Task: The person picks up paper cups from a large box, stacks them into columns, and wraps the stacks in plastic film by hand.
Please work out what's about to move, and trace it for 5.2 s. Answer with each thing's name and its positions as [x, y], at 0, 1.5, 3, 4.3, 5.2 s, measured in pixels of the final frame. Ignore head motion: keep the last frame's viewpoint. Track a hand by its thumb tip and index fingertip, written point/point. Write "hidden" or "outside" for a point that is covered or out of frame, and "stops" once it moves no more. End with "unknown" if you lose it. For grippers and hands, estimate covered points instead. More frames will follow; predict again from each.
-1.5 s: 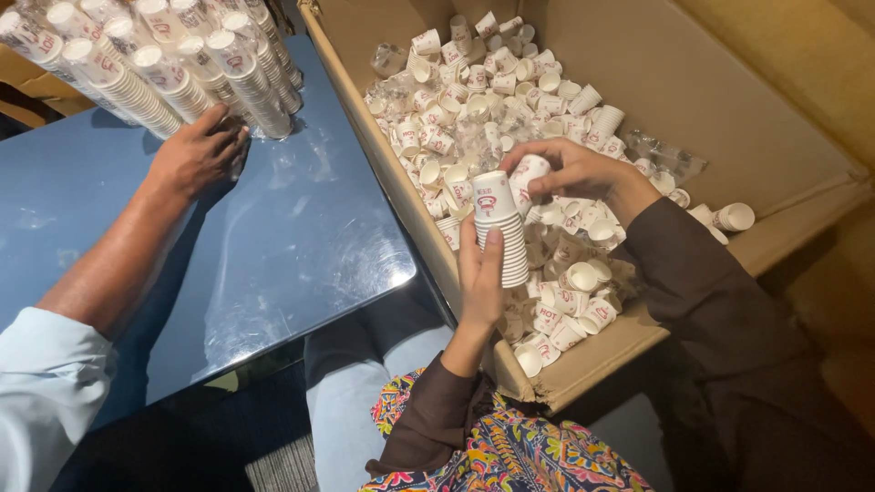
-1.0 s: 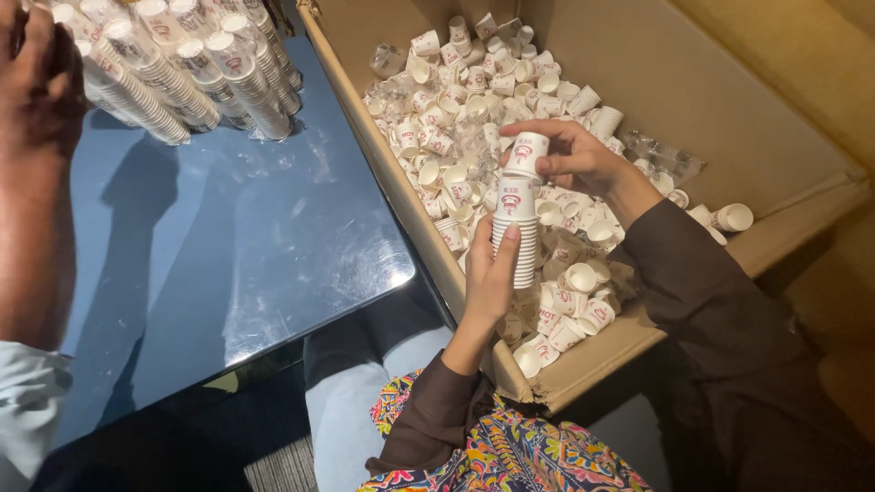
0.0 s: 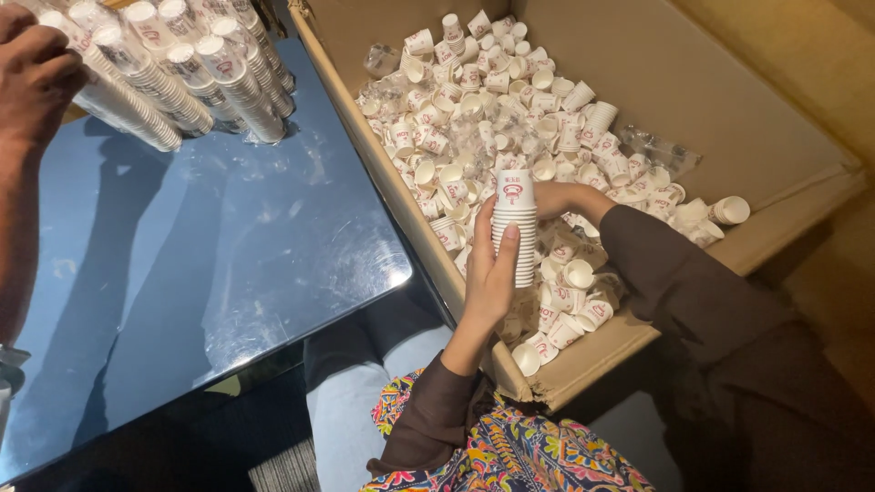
tall stack of paper cups: [514, 230] [501, 216] [581, 232] [507, 224] [507, 214]
white paper cup: hidden hidden [471, 208] [505, 166] [504, 163]
left hand: [510, 227]/[497, 197] [502, 226]/[478, 188] [560, 264]/[562, 211] [513, 230]/[479, 182] [510, 231]/[481, 181]
right hand: [517, 219]/[516, 217] [491, 204]/[492, 191] [485, 229]/[473, 209] [529, 183]/[506, 174] [498, 227]/[500, 216]

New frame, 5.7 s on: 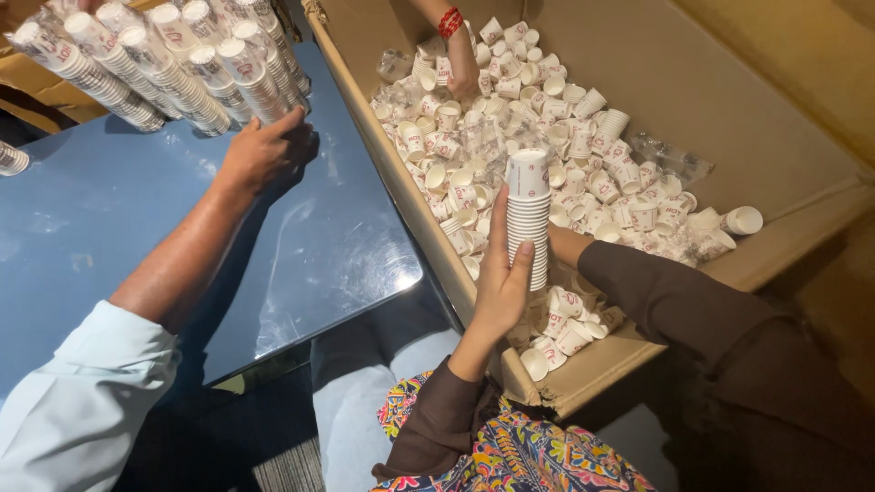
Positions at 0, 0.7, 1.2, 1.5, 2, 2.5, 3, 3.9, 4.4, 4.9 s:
tall stack of paper cups: [528, 221] [529, 223] [534, 226] [537, 227] [545, 234] [530, 245] [525, 235] [410, 229] [338, 245] [332, 243]
white paper cup: [528, 171] [532, 175] [536, 177] [540, 179] [552, 186] hidden hidden hidden hidden hidden
left hand: [531, 239]/[504, 188] [532, 239]/[506, 186] [536, 244]/[511, 192] [540, 242]/[513, 190] [547, 250]/[524, 198] [531, 246]/[495, 202] [532, 249]/[482, 201] [451, 264]/[374, 242] [365, 252]/[293, 244] [357, 279]/[297, 284]
right hand: [511, 237]/[516, 226] [529, 204]/[542, 193] [512, 191]/[509, 200] [511, 199]/[513, 205] [531, 163]/[548, 163] [600, 156]/[571, 154] [577, 168]/[553, 172] [546, 132]/[547, 123] [546, 158]/[552, 152] [580, 157]/[570, 146]

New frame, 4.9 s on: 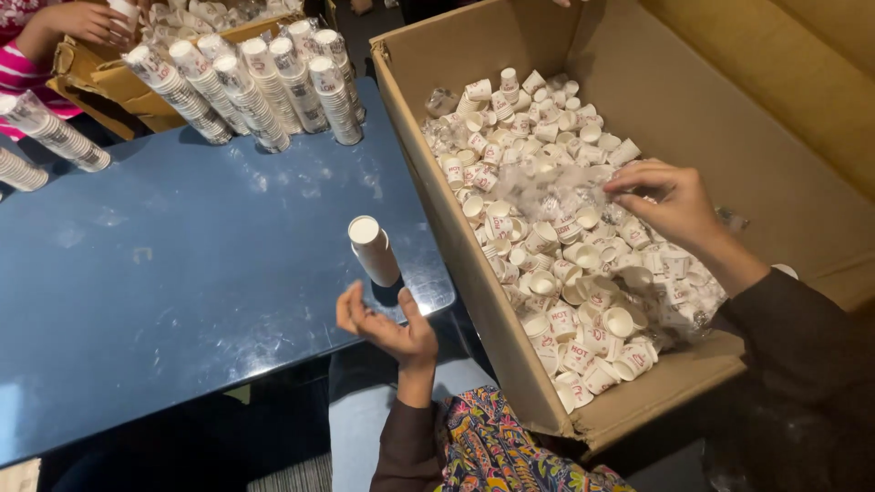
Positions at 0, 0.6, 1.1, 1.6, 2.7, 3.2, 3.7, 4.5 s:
clear plastic sleeve: [554, 189] [488, 274] [482, 304] [504, 355] [461, 364] [400, 334] [366, 313] [371, 263]
left hand: [402, 292]/[350, 291] [451, 307]/[427, 275] [440, 315]/[421, 287] [444, 310]/[451, 305] [473, 327]/[475, 309] [437, 318]/[413, 300] [383, 301]/[377, 286] [367, 304]/[358, 279]
right hand: [619, 198]/[609, 187] [565, 268]/[548, 254] [554, 297]/[533, 290] [565, 313]/[542, 312] [490, 309]/[500, 301] [453, 289]/[458, 294] [416, 257]/[416, 258] [392, 273]/[388, 264]

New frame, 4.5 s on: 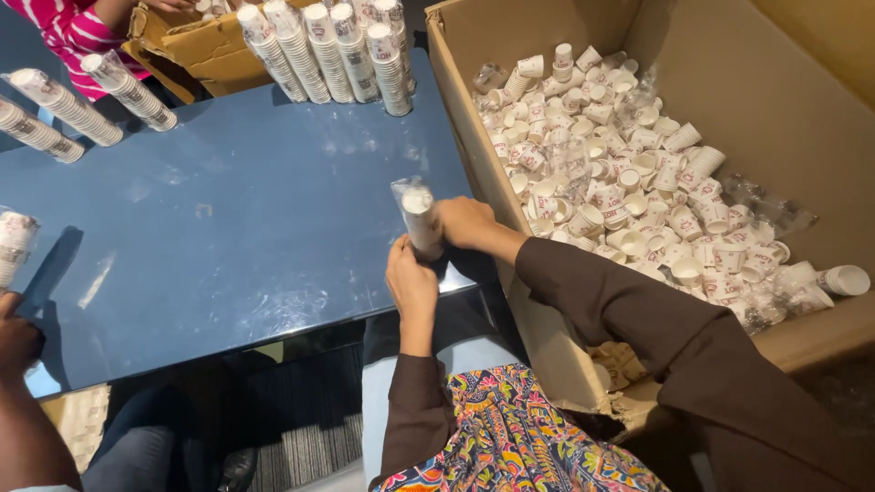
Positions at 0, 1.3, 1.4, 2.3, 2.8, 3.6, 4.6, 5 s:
tall stack of paper cups: [422, 224] [559, 337] [556, 350] [526, 373] [518, 364] [520, 368] [505, 361] [496, 343]
clear plastic sleeve: [420, 219] [557, 330] [558, 346] [529, 375] [520, 365] [521, 369] [505, 362] [495, 343]
left hand: [413, 257]/[406, 232] [479, 276]/[479, 267] [497, 277]/[503, 269] [514, 309]/[524, 282] [515, 296]/[519, 282] [474, 286]/[461, 270] [437, 276]/[464, 297] [455, 275]/[447, 253]
right hand: [439, 231]/[436, 222] [545, 209]/[532, 235] [541, 220]/[528, 245] [496, 270]/[499, 272] [490, 268]/[499, 269] [482, 286]/[498, 290] [488, 280]/[469, 272] [495, 261]/[480, 230]

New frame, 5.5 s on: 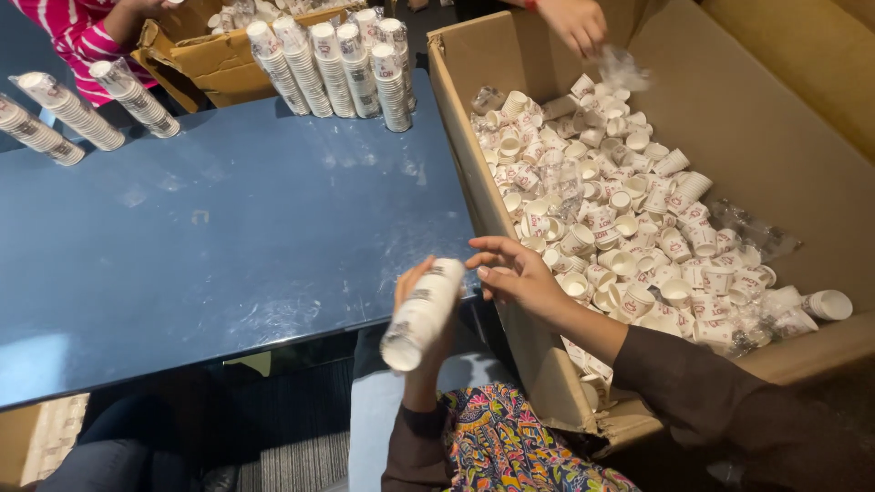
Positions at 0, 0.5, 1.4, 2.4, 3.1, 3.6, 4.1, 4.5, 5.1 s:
tall stack of paper cups: [424, 313] [251, 240] [323, 191] stops
clear plastic sleeve: [424, 313] [251, 240] [323, 191] stops
stack of paper cups: hidden hidden hidden [611, 276] [587, 268] [614, 296] [625, 301] [604, 287] [589, 283]
white paper cup: hidden hidden hidden [546, 243] [605, 246] hidden hidden hidden hidden
white paper cup: hidden hidden hidden hidden hidden hidden [602, 242] [603, 228] [582, 254]
left hand: [458, 287]/[428, 259] [296, 259]/[257, 269] [614, 335]/[607, 301] [625, 294]/[601, 265] [591, 278]/[579, 256] [615, 293]/[619, 288] [619, 289]/[633, 289] [596, 279]/[613, 279] [577, 278]/[589, 264]
right hand: [482, 272]/[472, 245] [586, 196]/[583, 189] [596, 286]/[581, 261] [540, 276]/[542, 242] [625, 222]/[581, 243] [577, 258]/[580, 244] [608, 240]/[621, 234] [633, 240]/[630, 226] [614, 228]/[597, 232]

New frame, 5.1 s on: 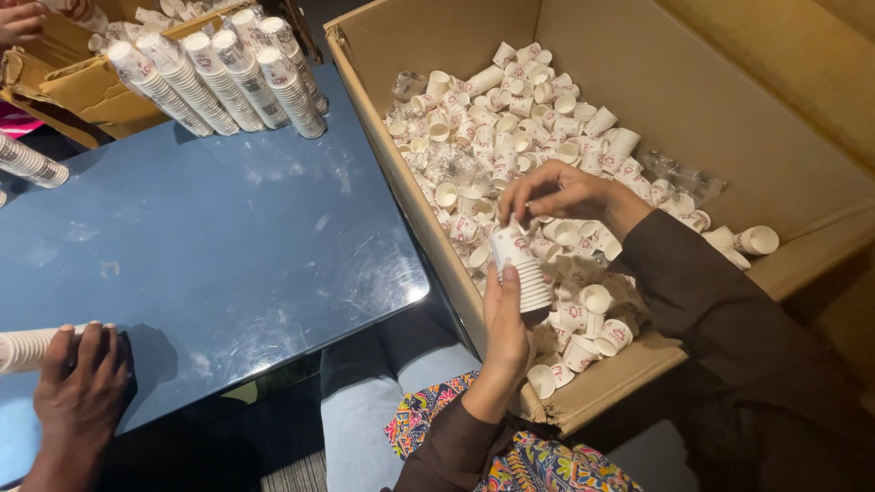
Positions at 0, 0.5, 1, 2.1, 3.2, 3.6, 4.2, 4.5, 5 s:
stack of paper cups: [522, 272] [523, 274] [529, 274] [532, 276] [543, 275] [550, 273] [537, 281] [527, 272] [518, 233]
short stack of paper cups: hidden hidden [514, 171] [521, 200] [541, 247] hidden hidden hidden hidden
left hand: [508, 270]/[521, 251] [511, 274]/[524, 254] [518, 273]/[531, 256] [520, 275]/[532, 260] [556, 284]/[520, 232] [564, 287]/[534, 236] [531, 280]/[526, 247] [520, 273]/[512, 246] [523, 241]/[494, 205]
right hand: [536, 213]/[522, 217] [512, 246]/[510, 250] [536, 189]/[521, 175] [510, 221]/[493, 193] [531, 234]/[534, 230] [529, 187]/[529, 168] [529, 214]/[539, 197] [562, 199]/[552, 203] [527, 231]/[520, 218]

